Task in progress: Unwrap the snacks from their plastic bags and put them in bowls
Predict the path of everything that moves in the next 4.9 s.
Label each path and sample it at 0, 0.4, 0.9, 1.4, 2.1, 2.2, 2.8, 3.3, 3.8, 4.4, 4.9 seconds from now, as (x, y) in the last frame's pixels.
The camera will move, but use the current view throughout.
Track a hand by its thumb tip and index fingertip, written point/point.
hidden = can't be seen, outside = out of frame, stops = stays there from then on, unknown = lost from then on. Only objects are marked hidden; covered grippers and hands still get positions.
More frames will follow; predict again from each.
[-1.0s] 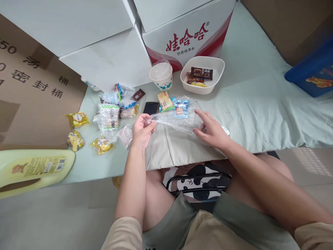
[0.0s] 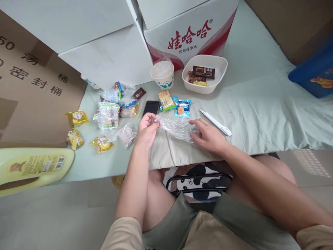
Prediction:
clear plastic wrap: (177, 128) (178, 127) (182, 121) (180, 122) (186, 121) (186, 119) (182, 119) (184, 123) (185, 119) (189, 122) (189, 124)
left hand: (161, 124)/(154, 119) (154, 116)/(152, 122) (157, 117)/(151, 114) (146, 118)/(144, 117) (159, 123)/(151, 111) (157, 121)/(151, 113) (148, 118)/(147, 118) (156, 121)/(156, 119) (155, 119)/(154, 123) (161, 121)/(160, 125) (167, 125)/(165, 128)
right hand: (192, 135)/(187, 125) (199, 126)/(194, 123) (205, 117)/(201, 113) (205, 118)/(202, 109) (212, 116)/(205, 113) (212, 116)/(207, 111) (207, 118)/(207, 108) (209, 118)/(208, 118) (211, 117)/(210, 117) (207, 122)/(206, 122) (205, 124)/(204, 124)

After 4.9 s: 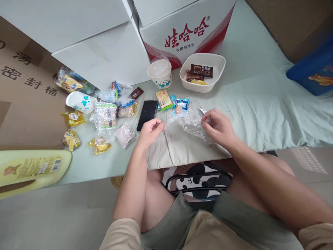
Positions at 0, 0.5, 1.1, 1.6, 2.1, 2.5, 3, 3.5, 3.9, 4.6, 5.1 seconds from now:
clear plastic wrap: (187, 124) (187, 124) (186, 126) (179, 124) (175, 131) (182, 148) (174, 155) (183, 140) (179, 137) (184, 138) (178, 132)
left hand: (165, 124)/(163, 128) (165, 125)/(163, 129) (167, 127)/(165, 131) (152, 118)/(149, 122) (145, 118)/(142, 124) (161, 130)/(157, 135) (151, 121)/(151, 132) (176, 123)/(176, 122) (169, 120)/(165, 118) (182, 128)/(182, 121) (168, 131)/(177, 121)
right hand: (204, 123)/(202, 123) (202, 125)/(201, 125) (200, 127)/(198, 128) (203, 121)/(203, 115) (197, 129)/(198, 130) (187, 149)/(176, 135) (179, 157)/(184, 155) (186, 128)/(191, 126) (190, 124)/(194, 115) (193, 130)/(192, 129) (183, 139)/(178, 129)

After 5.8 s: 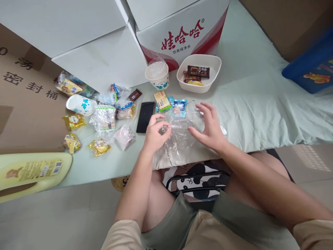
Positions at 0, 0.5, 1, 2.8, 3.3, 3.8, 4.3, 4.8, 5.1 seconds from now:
clear plastic wrap: (180, 133) (178, 134) (177, 142) hidden hidden hidden hidden hidden hidden
pink snack packet: (124, 137) (124, 137) (124, 137) (124, 137) (125, 141) (182, 121) (173, 115) (171, 120) (178, 122)
clear plastic wrap: (124, 137) (124, 137) (124, 137) (124, 137) (125, 141) (182, 121) (173, 115) (171, 120) (178, 122)
white utility knife: (222, 129) (222, 129) (222, 129) (222, 129) (218, 123) (214, 118) (211, 114) (211, 116) (212, 117)
left hand: (170, 129)/(170, 129) (176, 130)/(175, 129) (168, 134)/(172, 140) (157, 129)/(156, 133) (182, 147)/(188, 143) (177, 133)/(177, 118) (177, 122)/(168, 111) (174, 128)/(165, 111) (176, 131)/(171, 114)
right hand: (186, 130)/(189, 110) (185, 134)/(182, 130) (190, 129)/(187, 125) (126, 72)/(141, 76) (125, 147)/(120, 141) (179, 135)/(177, 115) (211, 119)/(211, 117) (208, 117)/(206, 113) (187, 132)/(183, 118)

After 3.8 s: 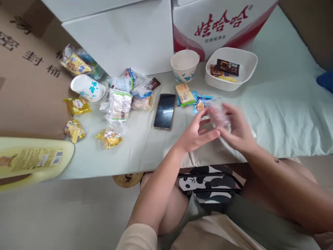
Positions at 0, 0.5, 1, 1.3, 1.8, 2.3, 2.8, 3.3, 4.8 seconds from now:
pink snack packet: (218, 116) (202, 110) (198, 115) (207, 117) (211, 130) (210, 125) (200, 125) (220, 117) (231, 125)
clear plastic wrap: (218, 116) (202, 110) (198, 115) (207, 117) (211, 130) (214, 124) (204, 124) (221, 121) (216, 130)
left hand: (216, 129)/(210, 112) (210, 116)/(197, 104) (203, 124)/(193, 104) (205, 127)/(203, 108) (207, 128)/(208, 130) (197, 118)/(193, 118) (192, 127)/(191, 122) (212, 133)/(206, 132) (192, 117)/(186, 121)
right hand: (214, 132)/(214, 108) (242, 118)/(239, 116) (238, 116)/(234, 111) (218, 129)/(214, 114) (216, 135)/(211, 129) (239, 117)/(241, 116) (225, 137)/(218, 133) (228, 120)/(225, 123) (245, 113)/(227, 118)

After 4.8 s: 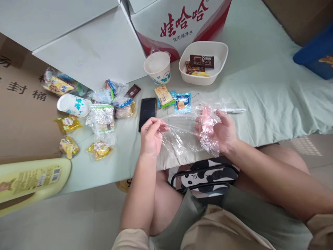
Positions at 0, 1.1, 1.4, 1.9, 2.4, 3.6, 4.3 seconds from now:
pink snack packet: (207, 122) (207, 124) (203, 122) (210, 122) (204, 121) (222, 54) (219, 61)
clear plastic wrap: (191, 130) (192, 129) (186, 127) (185, 125) (168, 130) (157, 119) (156, 117)
left hand: (162, 122)/(160, 125) (162, 122)/(159, 126) (158, 120)/(154, 125) (144, 119)/(140, 125) (122, 119)/(121, 129) (123, 121)/(123, 125) (123, 121)/(123, 126)
right hand: (214, 110)/(203, 115) (211, 112)/(204, 117) (206, 113)/(204, 114) (222, 105)/(204, 111) (210, 112)/(202, 110) (220, 62)/(216, 60) (228, 57)/(215, 52)

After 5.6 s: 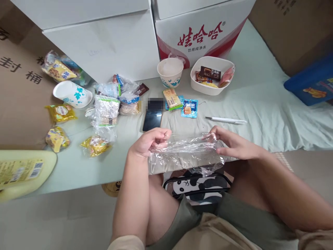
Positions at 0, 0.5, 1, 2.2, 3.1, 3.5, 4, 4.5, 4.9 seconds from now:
clear plastic wrap: (187, 153) (191, 129) (190, 125) (195, 126) (195, 128) (197, 123) (198, 126) (193, 127) (193, 129)
left hand: (167, 137)/(159, 140) (163, 120)/(156, 125) (162, 116)/(155, 121) (170, 122)/(163, 123) (174, 125)/(167, 126) (163, 120)/(156, 120) (162, 119)/(152, 117) (159, 113)/(152, 108) (164, 116)/(161, 114)
right hand: (214, 150)/(213, 141) (223, 121)/(220, 109) (227, 117)/(222, 108) (223, 124)/(219, 123) (221, 126)/(218, 124) (232, 117)/(233, 111) (229, 117)/(236, 107) (219, 122)/(231, 104) (214, 127)/(224, 106)

